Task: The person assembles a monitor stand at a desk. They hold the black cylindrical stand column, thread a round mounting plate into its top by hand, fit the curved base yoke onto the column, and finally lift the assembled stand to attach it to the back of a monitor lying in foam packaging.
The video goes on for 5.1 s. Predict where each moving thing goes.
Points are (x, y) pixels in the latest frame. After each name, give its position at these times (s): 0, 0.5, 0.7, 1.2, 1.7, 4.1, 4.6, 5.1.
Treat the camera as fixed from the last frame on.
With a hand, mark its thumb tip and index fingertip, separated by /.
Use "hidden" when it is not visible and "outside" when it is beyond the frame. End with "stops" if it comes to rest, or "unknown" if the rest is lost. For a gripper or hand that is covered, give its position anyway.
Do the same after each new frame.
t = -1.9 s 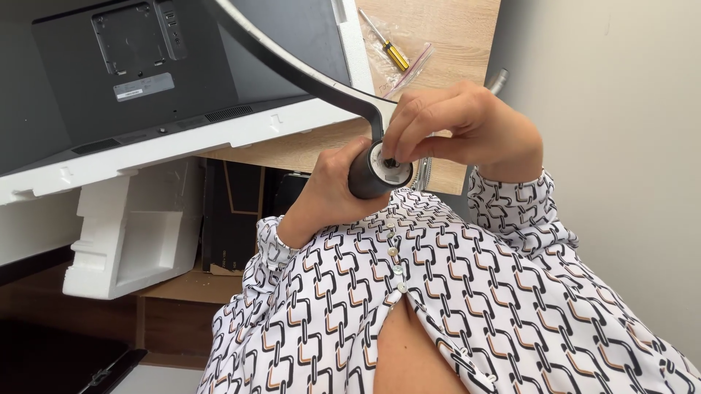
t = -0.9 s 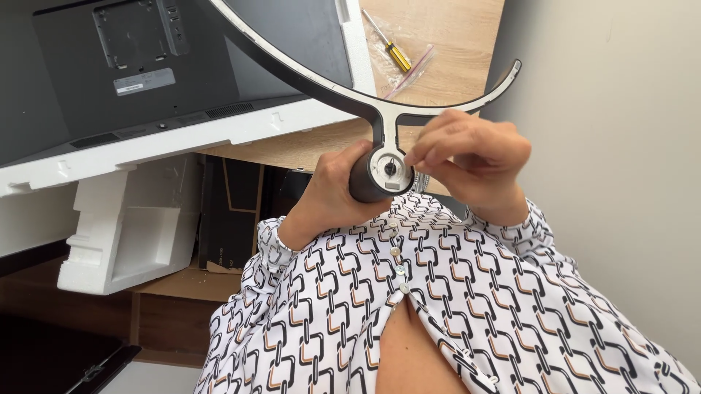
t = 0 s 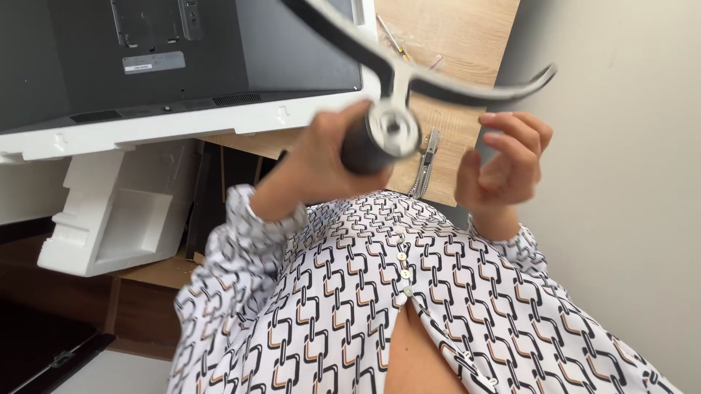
black monitor stand with curved base: (375, 137) (414, 128) (429, 125) (458, 118) (492, 174) (694, 101) outside (661, 131)
right hand: (467, 148)/(478, 139) (550, 130)/(584, 129) (570, 145)/outside (523, 154)/(621, 118) (542, 235)/(609, 137) outside outside outside/(674, 206)

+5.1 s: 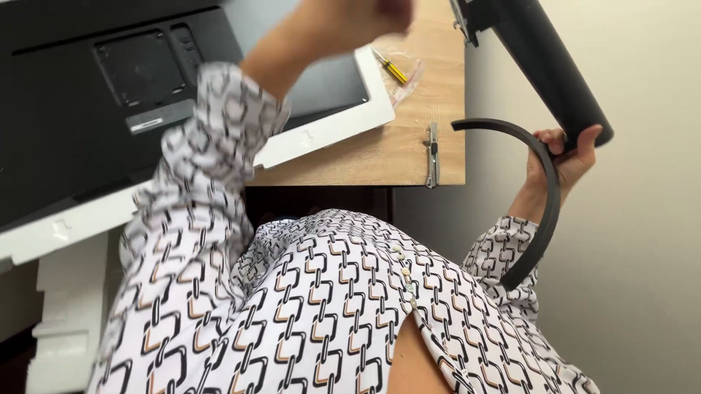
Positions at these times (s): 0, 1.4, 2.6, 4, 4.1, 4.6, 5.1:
black monitor stand with curved base: (550, 71) (528, 80) (269, 152) (558, 181) (555, 178) (451, 91) (262, 105)
left hand: (397, 45)/(395, 40) (360, 105)/(363, 80) (190, 83)/(213, 91) (321, 291)/(364, 276) (322, 291)/(366, 275) (298, 225)/(323, 203) (163, 225)/(160, 213)
right hand: (609, 126)/(576, 126) (589, 126)/(570, 129) (284, 216)/(284, 179) (603, 277)/(591, 204) (599, 267)/(585, 194) (510, 175)/(463, 125) (268, 147)/(273, 141)

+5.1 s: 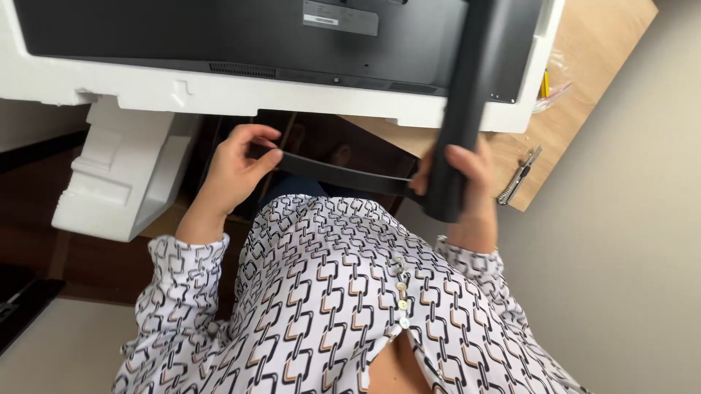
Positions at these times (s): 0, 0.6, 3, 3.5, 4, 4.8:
black monitor stand with curved base: (469, 98) (359, 84) (419, 73) (454, 75) (464, 67) (381, 51)
left hand: (284, 157)/(282, 140) (310, 138)/(309, 117) unknown
right hand: (456, 150)/(444, 133) (339, 131)/(350, 102) (399, 124)/(399, 100) (441, 137)/(430, 125) (449, 128)/(439, 121) (372, 110)/(372, 98)

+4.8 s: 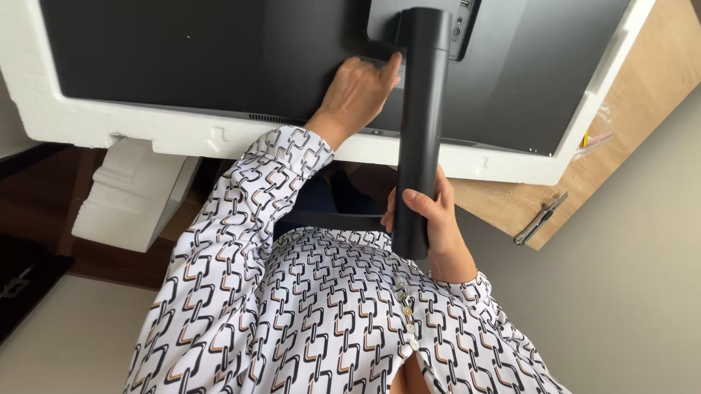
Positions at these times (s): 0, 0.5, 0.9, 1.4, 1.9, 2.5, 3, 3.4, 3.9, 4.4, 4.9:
black monitor stand with curved base: (422, 126) (415, 131) (415, 129) (418, 107) (407, 121) (399, 129) (408, 131) (518, 149) (614, 284) (605, 302) (551, 288)
left hand: (396, 79)/(396, 53) (390, 82)/(396, 43) (380, 81)/(397, 46) (383, 82)/(396, 48) (377, 82)/(394, 45) (382, 80)/(389, 56) (378, 81)/(388, 52) (392, 77)/(392, 50) (483, 221)/(481, 213) (678, 260)/(675, 260) (634, 312)/(645, 295)
right hand: (405, 191)/(405, 168) (404, 185)/(402, 162) (400, 183)/(398, 160) (400, 158)/(402, 139) (391, 181)/(392, 156) (380, 179)/(385, 150) (393, 187)/(397, 158) (513, 227)/(481, 183) (590, 345)/(560, 281) (567, 339)/(572, 311) (517, 272)/(528, 259)

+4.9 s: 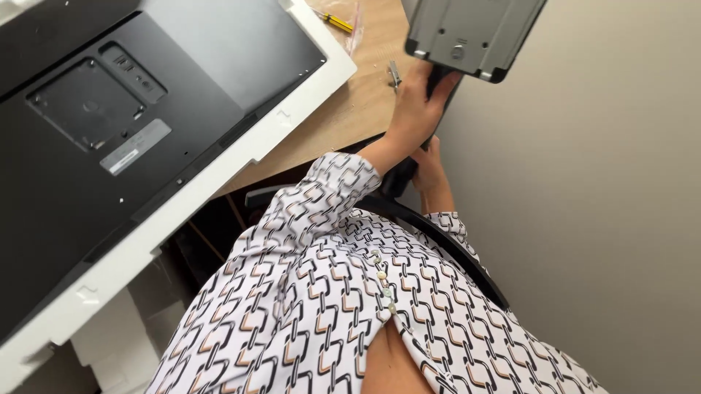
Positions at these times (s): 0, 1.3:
black monitor stand with curved base: (422, 126) (378, 128)
left hand: (453, 75)/(447, 58) (400, 80)/(389, 70)
right hand: (406, 143)/(406, 127) (360, 151)/(359, 136)

